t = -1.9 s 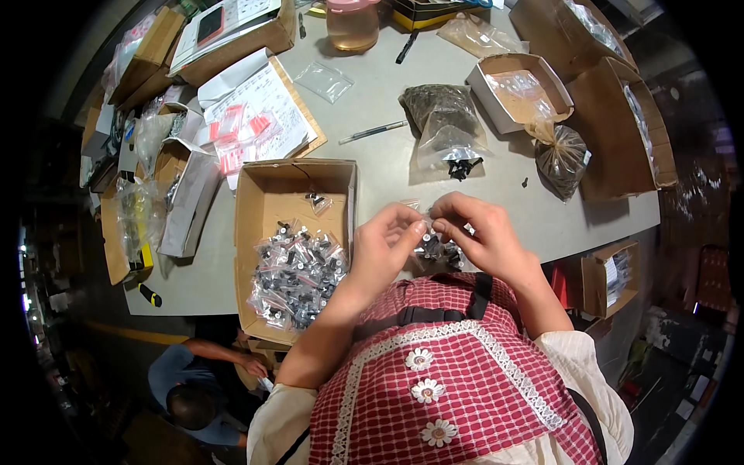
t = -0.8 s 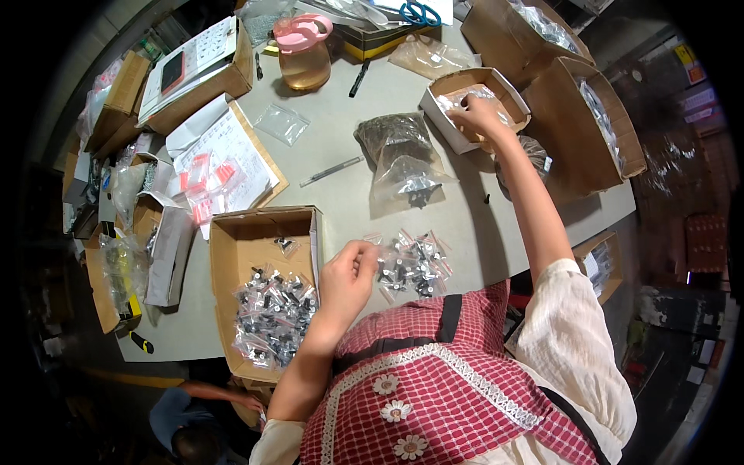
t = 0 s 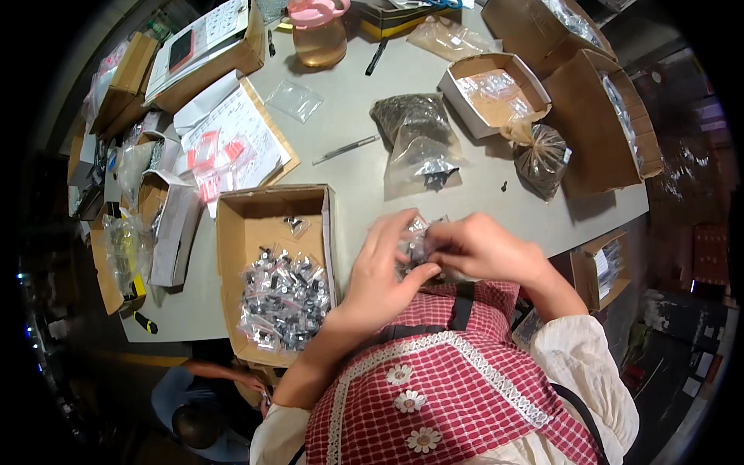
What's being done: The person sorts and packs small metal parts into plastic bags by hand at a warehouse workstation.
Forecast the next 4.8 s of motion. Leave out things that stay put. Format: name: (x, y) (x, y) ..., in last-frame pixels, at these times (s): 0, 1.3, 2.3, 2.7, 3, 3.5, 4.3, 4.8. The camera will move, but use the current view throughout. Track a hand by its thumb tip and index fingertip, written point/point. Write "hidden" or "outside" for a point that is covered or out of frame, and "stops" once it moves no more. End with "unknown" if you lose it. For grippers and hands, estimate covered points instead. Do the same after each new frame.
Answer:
small clear zip bag: (418, 246) (427, 274) (401, 253) (359, 278) (360, 284) (385, 255) (390, 248) (390, 248)
few black screws: (437, 180) (437, 180) (437, 180) (437, 180) (437, 180) (437, 180) (441, 177) (456, 189)
left hand: (428, 262)/(417, 214) (429, 274)/(419, 274) (402, 251)/(396, 242) (327, 222)/(329, 211) (336, 228)/(337, 218) (400, 262)/(383, 220) (395, 250)/(391, 222) (401, 253)/(396, 227)
right hand: (440, 257)/(435, 247) (433, 274)/(440, 281) (462, 181)/(458, 166) (427, 224)/(421, 204) (379, 278)/(364, 271) (395, 260)/(386, 248) (439, 184)/(447, 173) (465, 191)/(463, 179)

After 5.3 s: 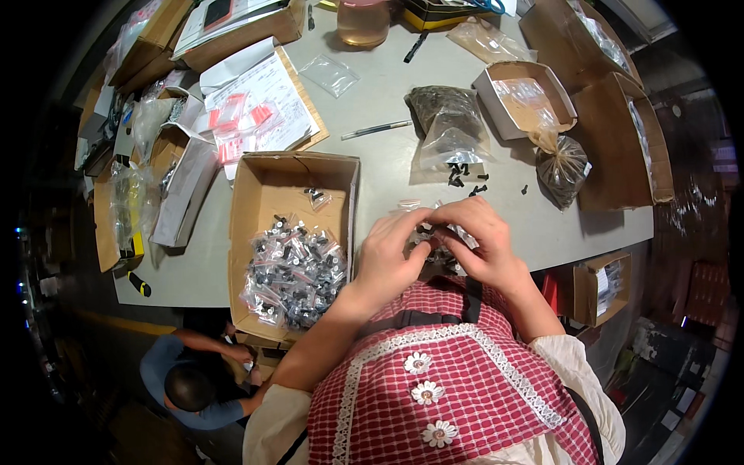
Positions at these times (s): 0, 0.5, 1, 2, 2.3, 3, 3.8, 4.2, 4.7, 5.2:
small clear zip bag: hidden hidden hidden hidden hidden hidden (497, 147) (444, 249) (441, 261) (445, 273)
left hand: (424, 243)/(426, 211) (418, 242)/(423, 209) (415, 243)/(423, 209) (422, 231)/(424, 224) (419, 234)/(417, 232) (408, 222)/(406, 218) (421, 238)/(428, 205) (437, 244)/(435, 243) (438, 247)/(433, 238) (442, 269)/(438, 273)
right hand: (445, 237)/(436, 215) (442, 246)/(437, 224) (432, 240)/(433, 223) (443, 235)/(443, 223) (430, 243)/(433, 236) (531, 113)/(536, 106) (509, 136)/(501, 139) (462, 237)/(457, 240) (452, 272)/(459, 271) (452, 274)/(455, 283)

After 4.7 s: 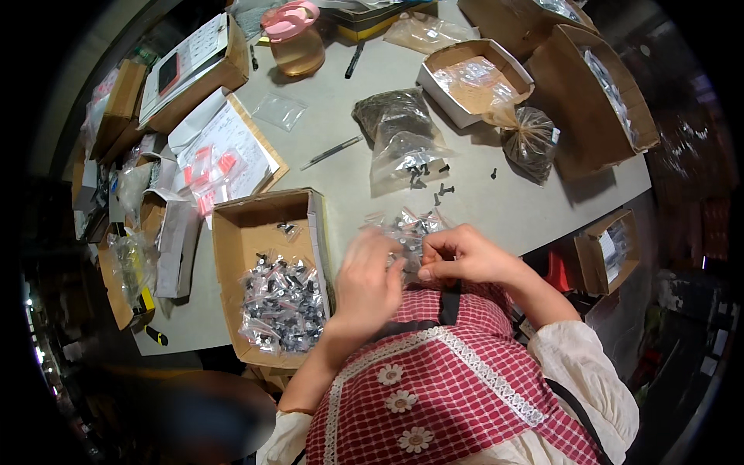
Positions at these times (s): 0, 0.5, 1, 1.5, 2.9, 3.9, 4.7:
small clear zip bag: (410, 267) (416, 279) (409, 255) (399, 246) (398, 246) (400, 259) hidden
few black screws: (445, 189) (445, 189) (445, 189) (445, 189) (406, 233) hidden hidden
left hand: (402, 255)/(396, 247) (413, 275)/(411, 279) (411, 272)/(411, 243) (403, 257)/(397, 236) (408, 257)/(399, 231) (394, 248)/(391, 249) (366, 227)/(373, 223)
right hand: (424, 275)/(432, 273) (421, 278)/(428, 286) (414, 255)/(427, 253) (427, 222)/(429, 215) (432, 254)/(412, 236) (406, 254)/(411, 251) (445, 87)/(458, 80)

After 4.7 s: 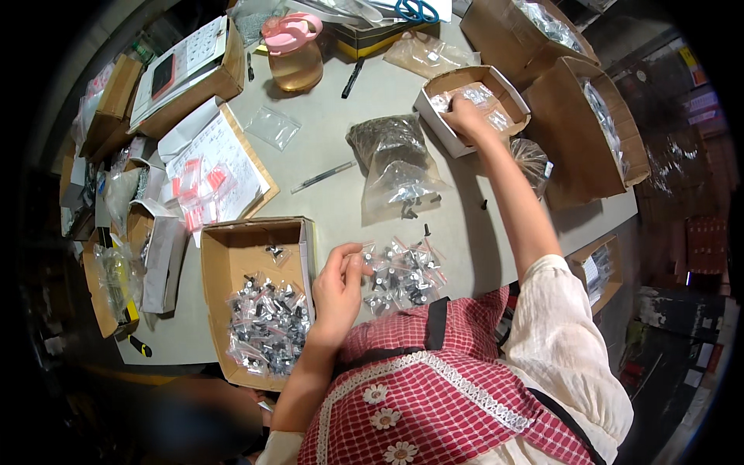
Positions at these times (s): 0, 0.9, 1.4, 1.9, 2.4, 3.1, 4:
small clear zip bag: hidden (452, 169) (390, 283) (393, 275) (400, 281) (411, 297) (407, 273)
left hand: (356, 257)/(362, 252) (372, 273)/(362, 247) (383, 282)/(379, 275) (383, 275)/(382, 270) (390, 281)/(389, 274) (413, 294)/(404, 290) (400, 295)/(399, 263)
right hand: (440, 112)/(453, 105) (457, 158)/(448, 145) (396, 272)/(395, 271) (400, 275)/(398, 266) (408, 283)/(410, 281) (413, 300)/(425, 299) (411, 280)/(407, 255)

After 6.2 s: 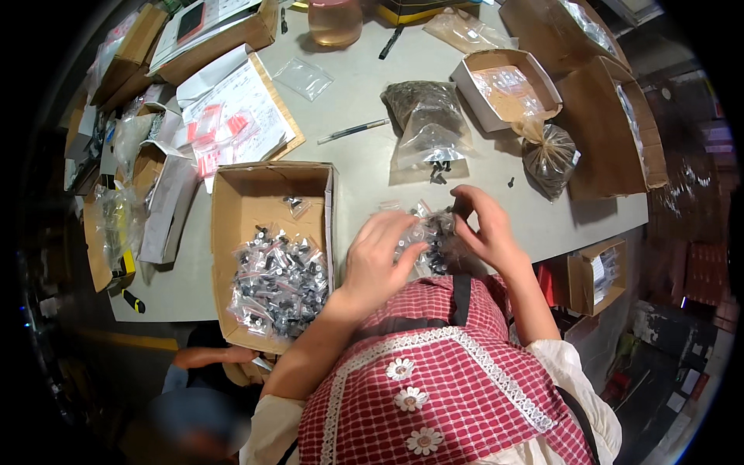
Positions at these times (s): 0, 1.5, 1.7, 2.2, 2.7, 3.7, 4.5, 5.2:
small clear zip bag: (413, 237) (414, 255) (411, 257) hidden hidden hidden hidden hidden
small clear zip bag: hidden hidden hidden hidden hidden (427, 254) (428, 267) (419, 236)
left hand: (421, 246)/(413, 222) (408, 242)/(407, 243) (405, 242)/(404, 243) (397, 234)/(395, 238) (394, 225)/(393, 235) (418, 248)/(417, 243) (428, 258)/(419, 257) (415, 253)/(417, 220)
right hand: (458, 222)/(455, 192) (424, 246)/(424, 246) (426, 252)/(423, 251) (450, 189)/(450, 188) (491, 96)/(495, 94) (441, 257)/(441, 247) (429, 269)/(440, 274) (424, 235)/(431, 223)

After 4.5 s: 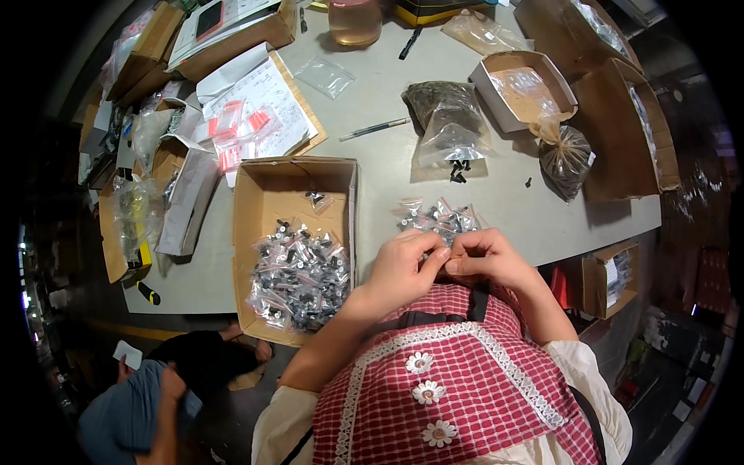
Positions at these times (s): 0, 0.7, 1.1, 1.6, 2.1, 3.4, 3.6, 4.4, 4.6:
small clear zip bag: (448, 263) (439, 232) (431, 233) (432, 229) (440, 239) (461, 262) (459, 268) (483, 240) (503, 241)
few black screws: (458, 177) (458, 177) (458, 177) (455, 174) (446, 232) hidden hidden hidden hidden
left hand: (448, 254)/(439, 253) (436, 249)/(438, 217) (438, 238)/(429, 219) (441, 238)/(432, 215) (441, 249)/(439, 220) (460, 268)/(470, 244) (454, 271)/(461, 256) (479, 252)/(471, 215) (507, 250)/(500, 213)
right hand: (449, 265)/(459, 270) (445, 231)/(451, 221) (457, 199)/(462, 189) (456, 192)/(461, 182) (459, 245)/(449, 220) (476, 264)/(467, 252) (477, 271)/(467, 260) (502, 236)/(494, 231) (516, 236)/(509, 227)

